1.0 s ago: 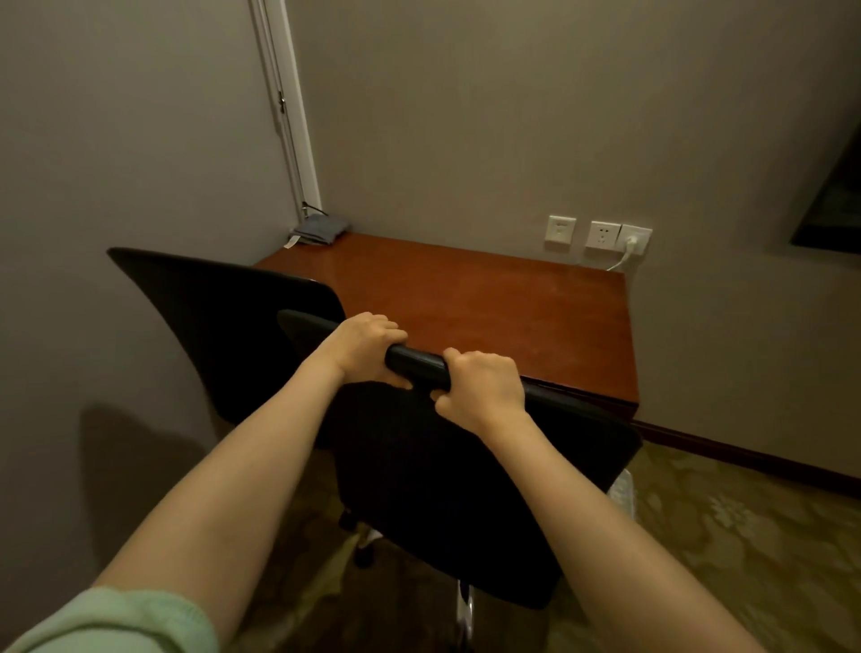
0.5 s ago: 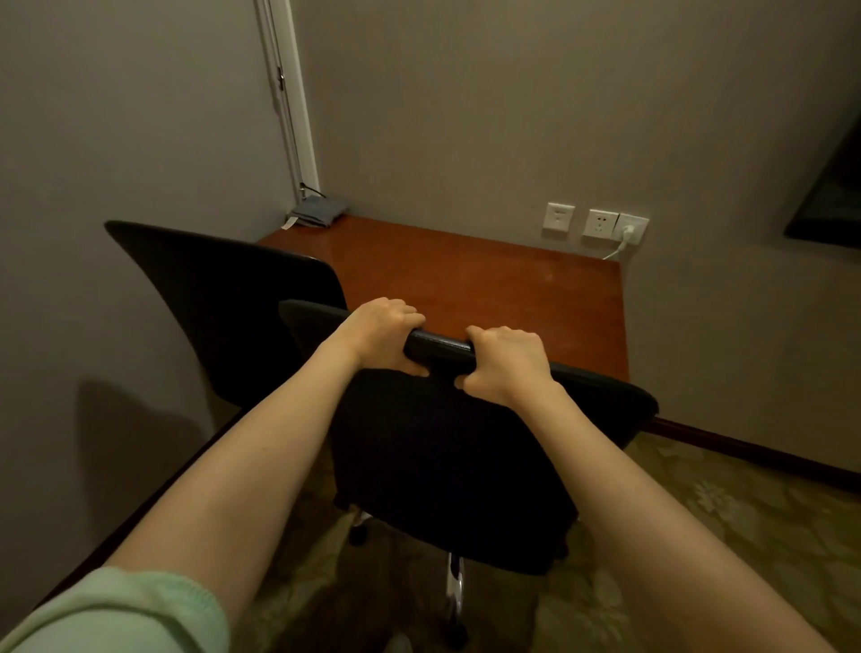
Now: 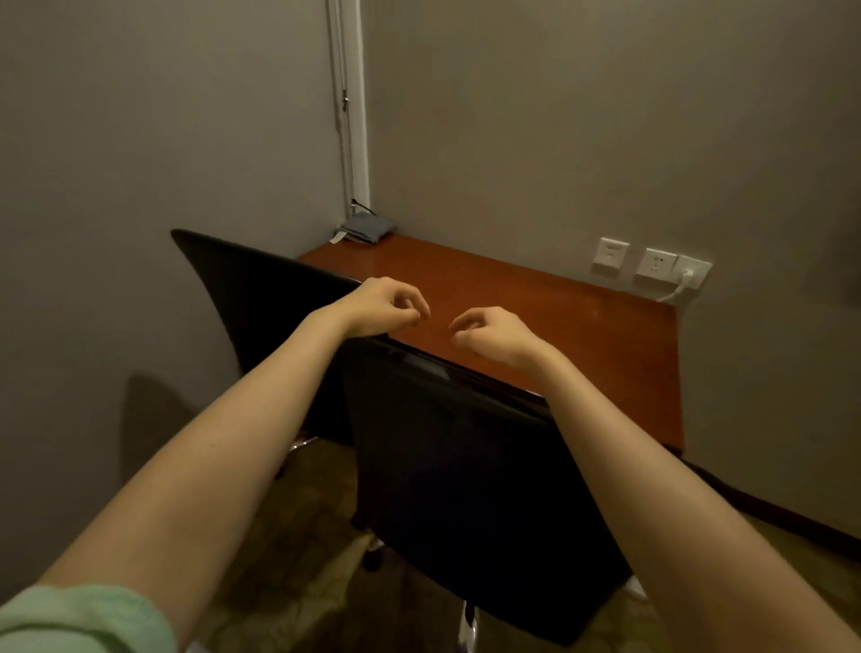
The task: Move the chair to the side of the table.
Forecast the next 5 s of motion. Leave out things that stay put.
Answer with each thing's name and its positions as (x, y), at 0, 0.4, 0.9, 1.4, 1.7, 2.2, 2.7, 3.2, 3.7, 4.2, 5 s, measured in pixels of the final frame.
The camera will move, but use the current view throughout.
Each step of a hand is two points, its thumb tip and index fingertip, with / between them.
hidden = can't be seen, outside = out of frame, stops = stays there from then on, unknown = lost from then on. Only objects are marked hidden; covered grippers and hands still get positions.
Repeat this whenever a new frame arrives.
black office chair: (289, 330) (282, 320) (294, 317) (256, 308) (240, 310) (234, 321) (237, 335) (232, 350) (242, 361) (237, 372) (257, 378)
left hand: (423, 313)/(434, 318) (302, 284)/(324, 273) (293, 286)/(309, 259) (259, 272)/(265, 263) (244, 270)/(251, 268) (229, 274)/(238, 273) (219, 281)/(230, 280) (202, 293)/(214, 291) (206, 298)/(217, 288) (186, 301)/(196, 294) (292, 301)/(323, 298)
right hand: (445, 335)/(443, 325) (357, 290)/(357, 286) (310, 292)/(322, 283) (300, 284)/(307, 282) (294, 280)/(284, 272) (281, 288)/(268, 281) (272, 296)/(261, 289) (258, 308)/(244, 302) (264, 309)/(253, 301) (237, 318)/(227, 308) (334, 305)/(346, 308)

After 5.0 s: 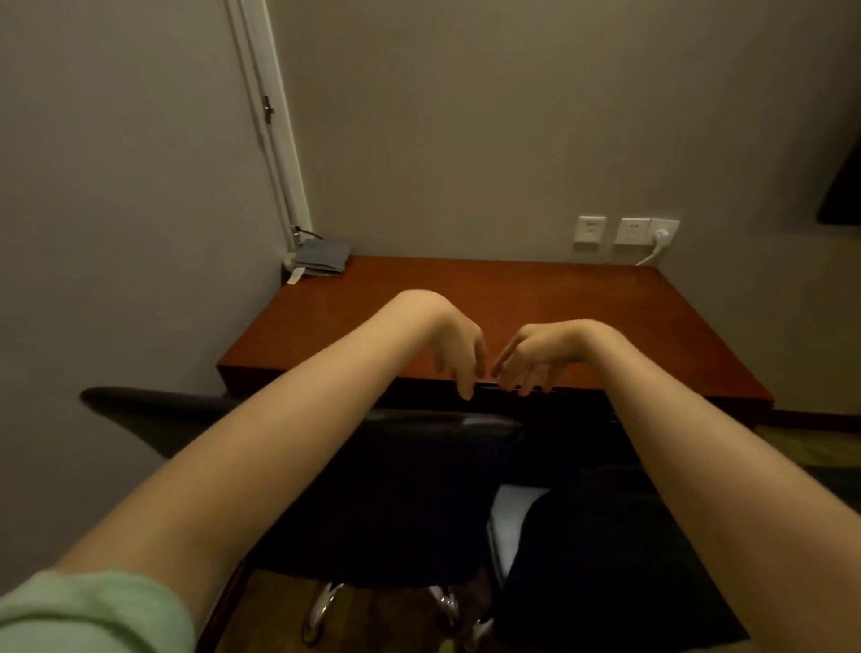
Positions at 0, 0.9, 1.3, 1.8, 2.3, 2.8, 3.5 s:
black office chair: (659, 572) (740, 545) (731, 558) (722, 564) (743, 567) (740, 572) (733, 559)
black office chair: (357, 498) (357, 498) (357, 498) (347, 497) (369, 507) (358, 506) (372, 507)
left hand: (473, 392)/(482, 372) (693, 476)/(711, 441) (667, 466)/(650, 435) (546, 406)/(511, 407) (505, 442)/(502, 436) (463, 453)/(484, 428) (510, 468)/(521, 424)
right hand: (500, 376)/(493, 373) (842, 484)/(697, 446) (791, 486)/(665, 447) (787, 502)/(667, 447) (832, 506)/(691, 448) (780, 490)/(676, 443) (778, 492)/(672, 444)

